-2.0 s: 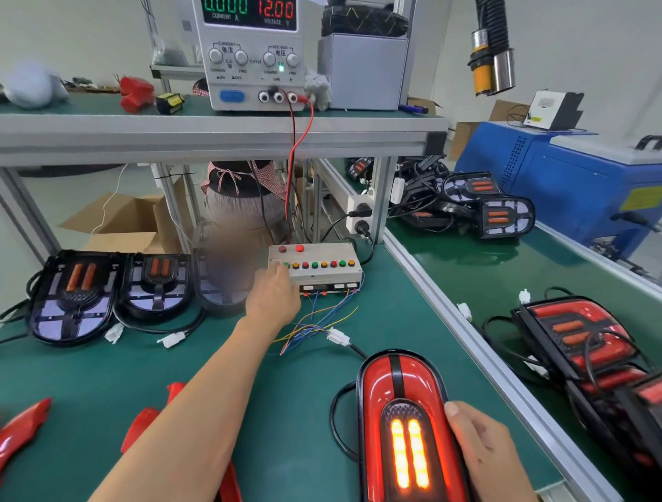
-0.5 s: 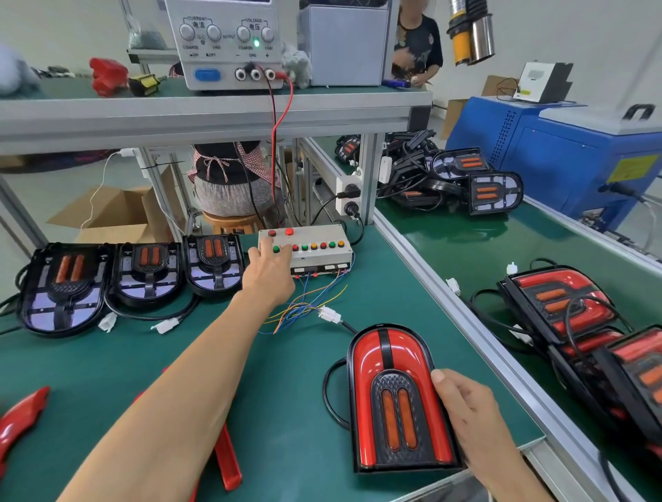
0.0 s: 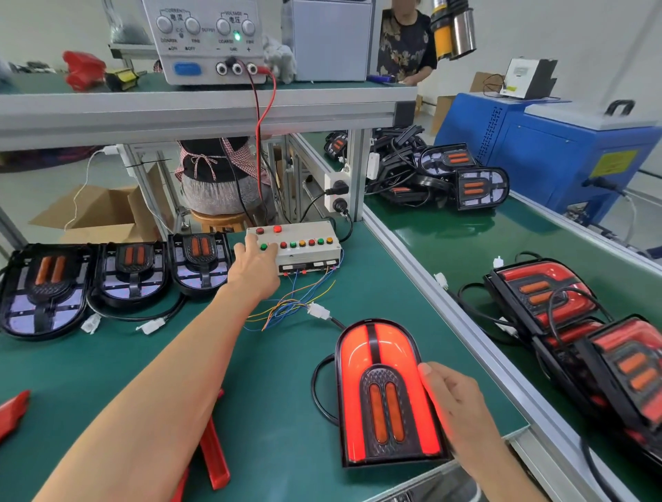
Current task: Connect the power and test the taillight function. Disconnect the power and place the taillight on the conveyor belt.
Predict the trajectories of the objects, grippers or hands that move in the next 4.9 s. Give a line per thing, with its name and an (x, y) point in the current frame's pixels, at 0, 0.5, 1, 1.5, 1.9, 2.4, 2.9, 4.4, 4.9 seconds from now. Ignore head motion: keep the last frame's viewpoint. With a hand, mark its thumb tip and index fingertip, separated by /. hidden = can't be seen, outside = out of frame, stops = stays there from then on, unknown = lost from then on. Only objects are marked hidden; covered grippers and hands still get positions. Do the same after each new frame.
left hand: (264, 271)/(270, 244) (264, 266)/(269, 242) (280, 261)/(277, 233) (310, 261)/(317, 240) (309, 266)/(317, 240) (308, 266)/(317, 241) (329, 289)/(321, 291) (318, 310)/(315, 299) (310, 308)/(311, 303)
right hand: (416, 366)/(411, 397) (417, 367)/(412, 400) (418, 367)/(401, 391) (417, 366)/(400, 387) (417, 368)/(401, 388) (419, 368)/(406, 392) (416, 363)/(410, 396) (316, 316)/(335, 320) (314, 315)/(329, 319)

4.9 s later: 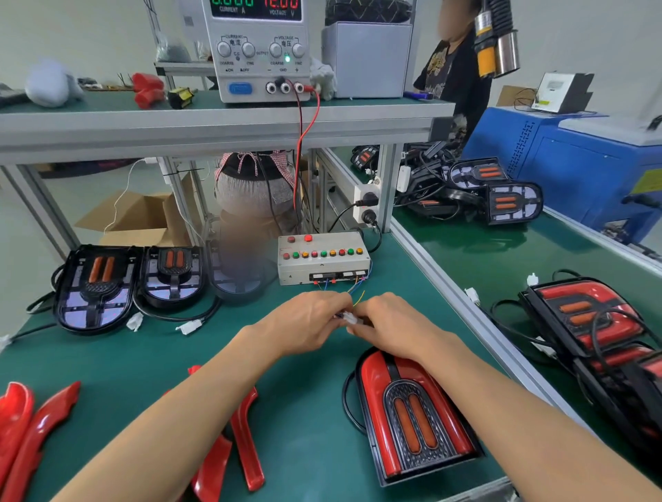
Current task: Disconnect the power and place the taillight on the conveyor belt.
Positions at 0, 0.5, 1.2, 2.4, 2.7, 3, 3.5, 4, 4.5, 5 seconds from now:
left hand: (343, 317)/(343, 312) (341, 314)/(339, 312) (336, 313)/(336, 310) (331, 311)/(333, 306) (330, 314)/(335, 308) (332, 319)/(336, 312) (339, 322)/(331, 318) (339, 325)/(329, 322) (339, 292)/(317, 307) (355, 281)/(353, 268)
right hand: (346, 324)/(361, 329) (345, 323)/(361, 331) (345, 322)/(359, 331) (345, 324)/(364, 332) (343, 331)/(351, 335) (342, 332)/(356, 339) (341, 333)/(364, 339) (340, 335)/(366, 341) (432, 373)/(432, 414) (435, 377)/(437, 415)

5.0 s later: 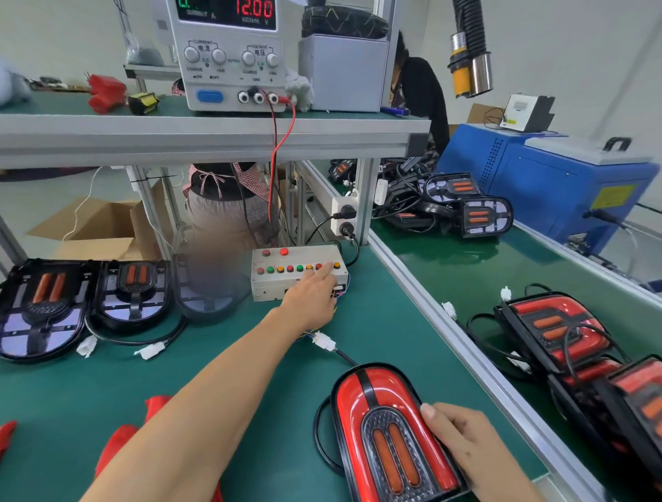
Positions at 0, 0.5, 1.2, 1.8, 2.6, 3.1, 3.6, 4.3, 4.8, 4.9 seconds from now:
red and black taillight: (393, 437) (397, 444) (397, 443) (393, 443) (391, 446) (391, 446) (393, 448) (371, 438) (380, 474) (389, 451)
white test connector with colored wires: (320, 338) (320, 338) (320, 338) (325, 336) (324, 333) (315, 335) (292, 372) (308, 369) stops
left hand: (332, 297)/(331, 283) (330, 293)/(332, 288) (330, 291)/(334, 292) (324, 339)/(322, 331) (322, 335)/(326, 327) (313, 333)/(316, 322) (298, 377)/(301, 360) (306, 412)/(304, 419) (332, 405)/(341, 397) (333, 387)/(337, 367)
right hand: (415, 402)/(417, 442) (425, 415)/(414, 434) (426, 414)/(412, 432) (416, 409)/(414, 446) (322, 342)/(337, 340) (331, 348)/(339, 347) (410, 393)/(414, 424) (382, 391)/(372, 417) (417, 464)/(407, 454) (427, 450)/(415, 446)

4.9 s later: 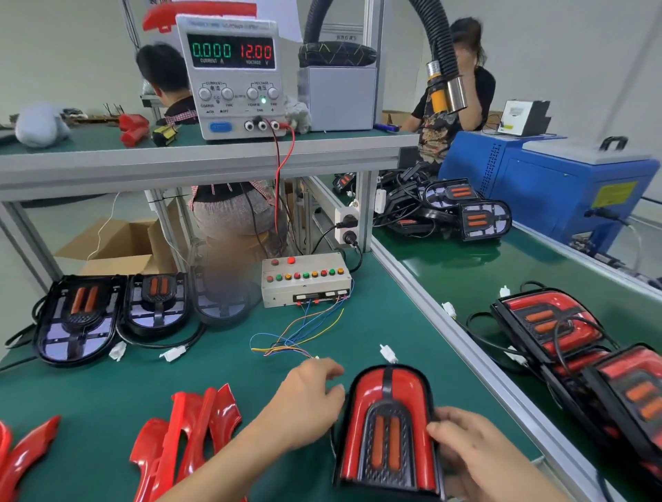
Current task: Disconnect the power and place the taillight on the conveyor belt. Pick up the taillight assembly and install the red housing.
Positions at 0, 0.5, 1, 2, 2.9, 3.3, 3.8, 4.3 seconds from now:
red and black taillight: (387, 433) (417, 288) (420, 293) stops
black taillight assembly: (220, 296) (220, 296) (220, 296) (212, 294) (232, 365) (275, 365) (301, 421) (325, 473)
curved red housing piece: (198, 438) (198, 438) (198, 438) (198, 438) (198, 438) (198, 438) (198, 438) (193, 476)
left hand: (337, 380)/(341, 363) (306, 419)/(311, 388) (227, 483)/(234, 432) (206, 317)/(194, 320) (145, 338)/(176, 302) (217, 308)/(228, 290) (179, 387)/(182, 403) (198, 461)/(206, 445)
right hand: (424, 434)/(413, 431) (435, 292)/(433, 294) (436, 293)/(437, 317) (366, 368)/(364, 386) (239, 310)/(242, 266) (278, 313)/(278, 330) unknown

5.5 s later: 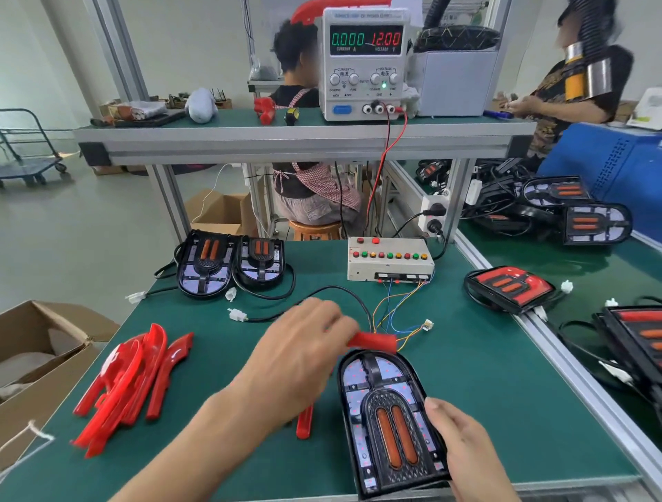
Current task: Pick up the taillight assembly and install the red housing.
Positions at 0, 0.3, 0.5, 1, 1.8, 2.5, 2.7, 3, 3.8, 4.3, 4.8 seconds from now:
black taillight assembly: (391, 422) (397, 432) (394, 433) (393, 434) (392, 429) (389, 423) (386, 421) (381, 412) (375, 403) (382, 405) (384, 404)
curved red housing piece: (357, 340) (409, 422) (415, 417) (419, 416) (419, 413) (412, 394) (410, 392) (403, 380) (393, 373) (399, 375) (402, 374)
left hand: (340, 343)/(346, 338) (407, 389)/(395, 400) (415, 391)/(405, 402) (425, 403)/(413, 413) (411, 401)/(422, 405) (381, 332)/(369, 329) (398, 353)/(381, 360) (383, 355)/(375, 353) (366, 356)/(361, 346) (371, 357)/(366, 345) (374, 356)/(367, 345)
right hand: (420, 403)/(405, 409) (420, 403)/(402, 406) (422, 402)/(402, 408) (422, 404)/(399, 409) (424, 397)/(397, 403) (415, 412)/(401, 397) (413, 408)/(397, 390) (407, 395)/(399, 378) (424, 402)/(408, 391) (424, 400)/(413, 387) (430, 406)/(415, 388)

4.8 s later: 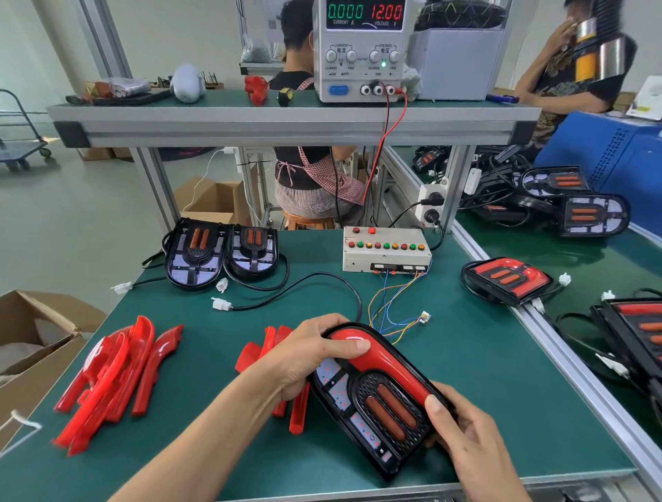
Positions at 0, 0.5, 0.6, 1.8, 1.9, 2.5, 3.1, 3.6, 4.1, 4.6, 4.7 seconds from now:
black taillight assembly: (380, 400) (373, 402) (375, 402) (378, 398) (379, 397) (386, 398) (393, 399) (405, 388) stops
curved red housing piece: (398, 367) (390, 367) (386, 362) (392, 365) (393, 365) (405, 370) (416, 368) (420, 362) stops
curved red housing piece: (154, 365) (154, 365) (154, 365) (154, 365) (154, 365) (154, 365) (154, 365) (145, 358) (145, 364) (167, 368) (174, 362)
left hand: (370, 351)/(363, 339) (366, 350)/(360, 342) (371, 349)/(363, 342) (371, 336)/(381, 334) (373, 336)/(382, 334) (379, 346)/(379, 334) (375, 321)/(371, 317) (168, 370)/(155, 375) (150, 379)/(140, 387) (175, 378)/(159, 401) (182, 374)/(170, 399)
right hand: (427, 401)/(412, 383) (409, 378)/(399, 367) (384, 362)/(381, 362) (381, 334)/(379, 352) (383, 334)/(380, 351) (404, 364)/(393, 375) (417, 359)/(413, 392) (421, 352)/(416, 378) (421, 354)/(417, 364) (421, 357)/(415, 359) (421, 356)/(408, 362)

